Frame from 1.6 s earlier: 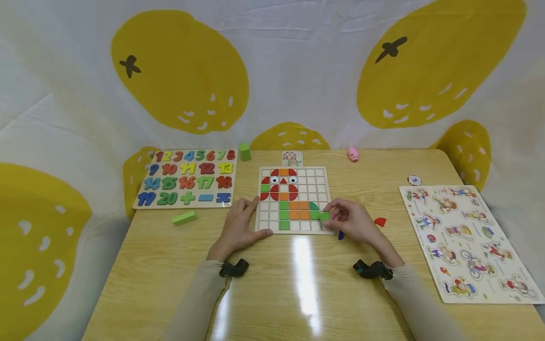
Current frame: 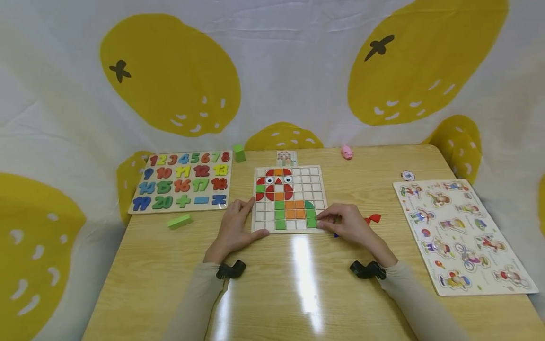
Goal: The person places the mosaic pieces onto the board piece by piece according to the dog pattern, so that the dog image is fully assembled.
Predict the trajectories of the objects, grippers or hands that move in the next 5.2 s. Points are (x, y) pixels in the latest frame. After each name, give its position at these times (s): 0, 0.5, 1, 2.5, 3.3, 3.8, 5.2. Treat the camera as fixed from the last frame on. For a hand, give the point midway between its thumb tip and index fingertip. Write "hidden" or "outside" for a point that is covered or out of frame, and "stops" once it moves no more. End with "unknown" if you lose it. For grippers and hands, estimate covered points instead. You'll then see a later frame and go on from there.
red quarter-circle mosaic tile: (368, 221) (366, 221) (364, 221) (296, 179) stops
green square mosaic tile: hidden hidden (347, 217) hidden (343, 217) (345, 212) (298, 187)
right hand: (318, 224) (337, 216) (366, 223) (300, 180) (346, 217) (343, 214) (314, 186)

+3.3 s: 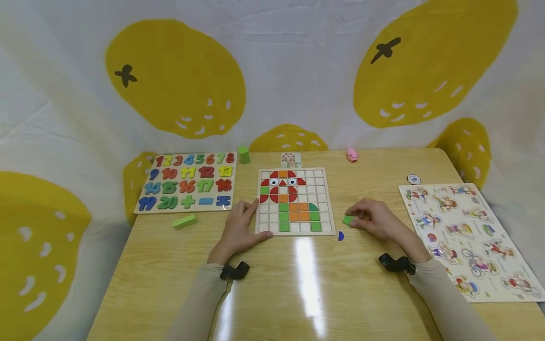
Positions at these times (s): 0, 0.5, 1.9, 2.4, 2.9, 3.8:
green square mosaic tile: (347, 220) (349, 215) (302, 189) stops
red quarter-circle mosaic tile: hidden hidden hidden (377, 218) (364, 214) (303, 196)
right hand: (350, 220) (347, 216) (318, 188) (377, 222) (368, 216) (305, 197)

